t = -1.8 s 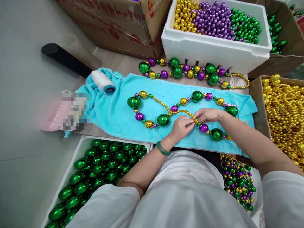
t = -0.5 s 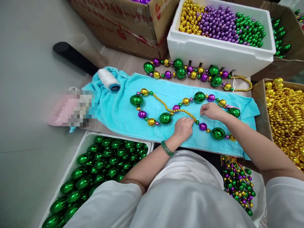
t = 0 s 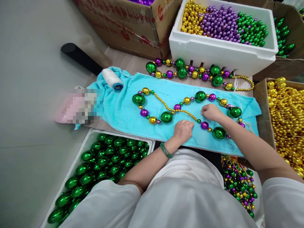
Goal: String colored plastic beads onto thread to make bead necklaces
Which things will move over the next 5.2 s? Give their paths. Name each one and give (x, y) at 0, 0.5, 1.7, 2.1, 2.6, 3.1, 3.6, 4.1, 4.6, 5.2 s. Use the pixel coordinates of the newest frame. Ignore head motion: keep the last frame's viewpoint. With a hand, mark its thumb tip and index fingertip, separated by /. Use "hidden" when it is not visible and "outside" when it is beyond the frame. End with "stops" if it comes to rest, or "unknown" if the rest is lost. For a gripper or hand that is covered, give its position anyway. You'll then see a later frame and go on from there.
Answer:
green, purple and gold bead necklace: (184, 111) (183, 113) (183, 113) (181, 111) (186, 115) (179, 110) stops
left hand: (190, 127)/(192, 128) (190, 127)/(191, 128) (191, 126)/(191, 126) (192, 119)/(193, 115) (186, 110)/(185, 104) (194, 113)/(195, 114) (195, 113)/(199, 112) (196, 115)/(200, 114) (199, 112)/(199, 113) (197, 114)/(199, 110)
right hand: (202, 114)/(201, 115) (202, 114)/(202, 114) (202, 115)/(201, 114) (197, 118)/(196, 116) (196, 118)/(195, 118) (194, 118)/(196, 119) (208, 113)/(203, 112) (208, 109)/(209, 109) (198, 98)/(197, 97) (202, 113)/(200, 115)

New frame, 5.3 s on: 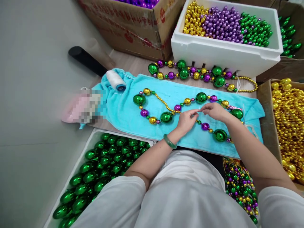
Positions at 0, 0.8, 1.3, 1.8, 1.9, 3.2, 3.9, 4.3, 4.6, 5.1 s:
left hand: (197, 115)/(201, 111) (197, 115)/(201, 111) (198, 116)/(202, 111) (194, 117)/(196, 117) (193, 118)/(195, 119) (196, 111)/(194, 113) (197, 113)/(194, 115) (197, 113)/(194, 115) (197, 116)/(195, 119) (200, 117)/(201, 118)
right hand: (203, 113)/(200, 113) (198, 115)/(202, 117) (198, 116)/(200, 117) (208, 116)/(208, 117) (210, 116)/(211, 117) (199, 112)/(201, 111) (199, 110)/(203, 109) (203, 107)/(206, 107) (201, 111)/(205, 110) (204, 108)/(205, 109)

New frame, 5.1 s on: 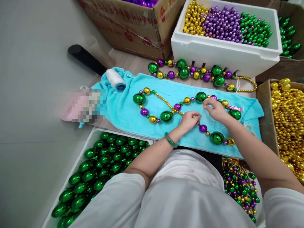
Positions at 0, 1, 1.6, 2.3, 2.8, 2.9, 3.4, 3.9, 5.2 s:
left hand: (199, 117)/(201, 117) (199, 113)/(200, 115) (198, 116)/(202, 113) (196, 116)/(198, 116) (191, 113)/(190, 114) (192, 113)/(190, 113) (196, 117)/(197, 114) (198, 117)/(197, 118) (191, 114)/(188, 116)
right hand: (203, 108)/(204, 108) (201, 111)/(199, 111) (202, 113)/(201, 112) (201, 119)/(203, 118) (210, 117)/(211, 118) (210, 116)/(211, 117) (209, 116)/(211, 117) (210, 116)/(211, 117) (206, 110)/(209, 110)

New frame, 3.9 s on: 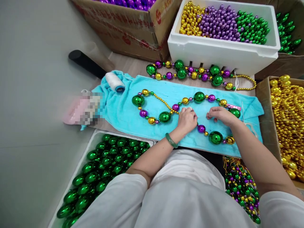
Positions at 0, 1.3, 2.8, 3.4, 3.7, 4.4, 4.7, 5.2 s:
green, purple and gold bead necklace: (178, 111) (177, 110) (177, 112) (178, 114) (178, 114) (178, 112) (177, 109) (191, 112)
left hand: (196, 117)/(195, 117) (189, 114)/(187, 117) (189, 116)/(187, 118) (191, 122)/(190, 123) (189, 122)/(189, 124) (190, 118)/(189, 119) (195, 108)/(196, 108) (192, 116)/(195, 114)
right hand: (208, 116)/(210, 117) (204, 109)/(207, 109) (201, 111)/(206, 109) (206, 104)/(212, 105) (205, 107)/(210, 106) (208, 106)/(210, 103) (199, 119)/(203, 121) (199, 117)/(200, 117)

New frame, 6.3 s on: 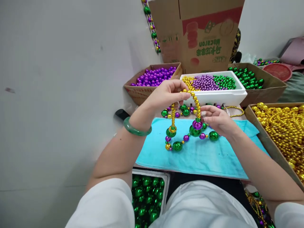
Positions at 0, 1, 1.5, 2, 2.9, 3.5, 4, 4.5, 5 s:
green, purple and gold bead necklace: (192, 124) (206, 135) (208, 136) (210, 136) (206, 140) (200, 141) (200, 142) (198, 143) (196, 144)
left hand: (186, 91)/(183, 89) (207, 134)/(209, 134) (210, 136)/(210, 136) (210, 137)/(211, 137) (208, 140)/(209, 142) (204, 135)/(205, 137) (204, 136)/(205, 137) (202, 136)/(202, 137) (201, 136)/(200, 137)
right hand: (203, 120)/(200, 110) (217, 128)/(219, 125) (207, 140)/(207, 135) (218, 137)/(217, 140) (212, 134)/(215, 137) (198, 146)/(204, 141) (206, 141)/(204, 142) (202, 147)/(195, 141) (199, 145)/(194, 142)

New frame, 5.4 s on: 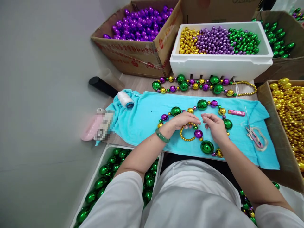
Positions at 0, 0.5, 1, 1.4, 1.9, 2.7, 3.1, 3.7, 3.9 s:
small scissors with wrapped handles: (256, 137) (256, 137) (256, 137) (255, 134) (270, 145) (207, 128) stops
right hand: (202, 118)/(202, 119) (240, 110)/(237, 109) (256, 119)/(254, 120) (254, 137)/(257, 140) (263, 149)/(264, 148) (205, 129)/(205, 135) (203, 128)/(204, 135) stops

